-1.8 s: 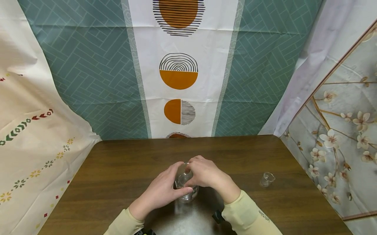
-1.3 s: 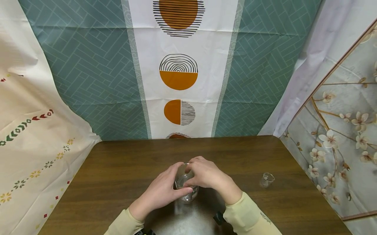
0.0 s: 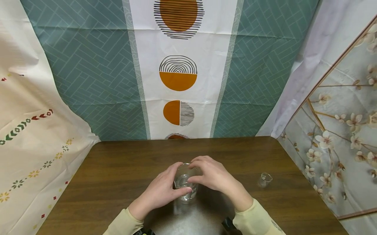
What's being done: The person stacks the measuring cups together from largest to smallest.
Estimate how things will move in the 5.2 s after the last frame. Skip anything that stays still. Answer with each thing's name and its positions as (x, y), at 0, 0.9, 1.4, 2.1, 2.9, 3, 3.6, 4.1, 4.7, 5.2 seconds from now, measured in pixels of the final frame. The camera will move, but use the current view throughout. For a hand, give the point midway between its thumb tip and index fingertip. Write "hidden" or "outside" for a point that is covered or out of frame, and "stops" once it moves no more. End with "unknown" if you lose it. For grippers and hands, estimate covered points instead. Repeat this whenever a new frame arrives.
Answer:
right hand: (187, 176) (194, 172) (198, 168) (205, 166) (214, 164) (215, 164) (225, 162) (233, 162) (241, 162) (244, 163)

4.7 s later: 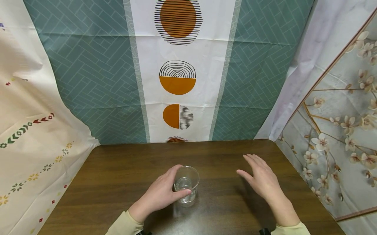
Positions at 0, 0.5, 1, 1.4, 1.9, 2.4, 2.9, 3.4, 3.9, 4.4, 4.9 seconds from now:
right hand: (239, 164) (243, 165) (246, 166) (249, 167) (253, 169) (255, 172) (257, 175) (257, 176) (259, 177) (261, 178) (262, 180)

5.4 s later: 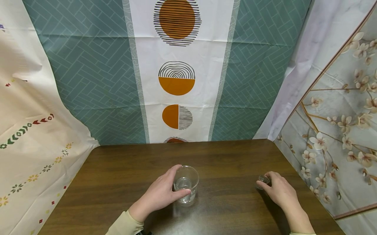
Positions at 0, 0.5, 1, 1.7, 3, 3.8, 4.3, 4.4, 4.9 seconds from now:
smallest glass measuring cup: (263, 181) (261, 181) (258, 181) (250, 180) (240, 177) (235, 176) (233, 176) (232, 176) (229, 177)
right hand: (260, 180) (259, 179) (255, 178) (247, 178) (237, 174) (231, 174) (229, 175) (228, 175) (226, 175)

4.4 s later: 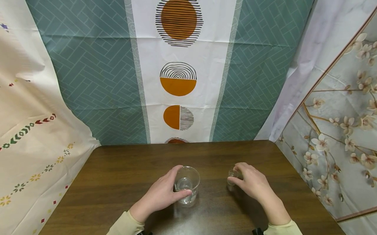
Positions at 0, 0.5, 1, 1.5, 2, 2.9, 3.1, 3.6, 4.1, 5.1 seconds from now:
smallest glass measuring cup: (233, 177) (230, 178) (227, 175) (223, 174) (219, 173) (210, 174) (210, 174) (207, 170) (206, 168) (203, 165)
right hand: (230, 176) (227, 176) (223, 174) (220, 173) (215, 174) (206, 174) (206, 174) (203, 172) (202, 168) (199, 166)

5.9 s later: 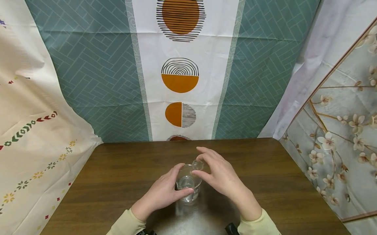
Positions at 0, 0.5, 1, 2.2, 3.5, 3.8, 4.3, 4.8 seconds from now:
smallest glass measuring cup: (197, 168) (195, 170) (193, 172) (189, 176) (188, 178) stops
right hand: (193, 169) (191, 171) (189, 173) (185, 178) (184, 180) stops

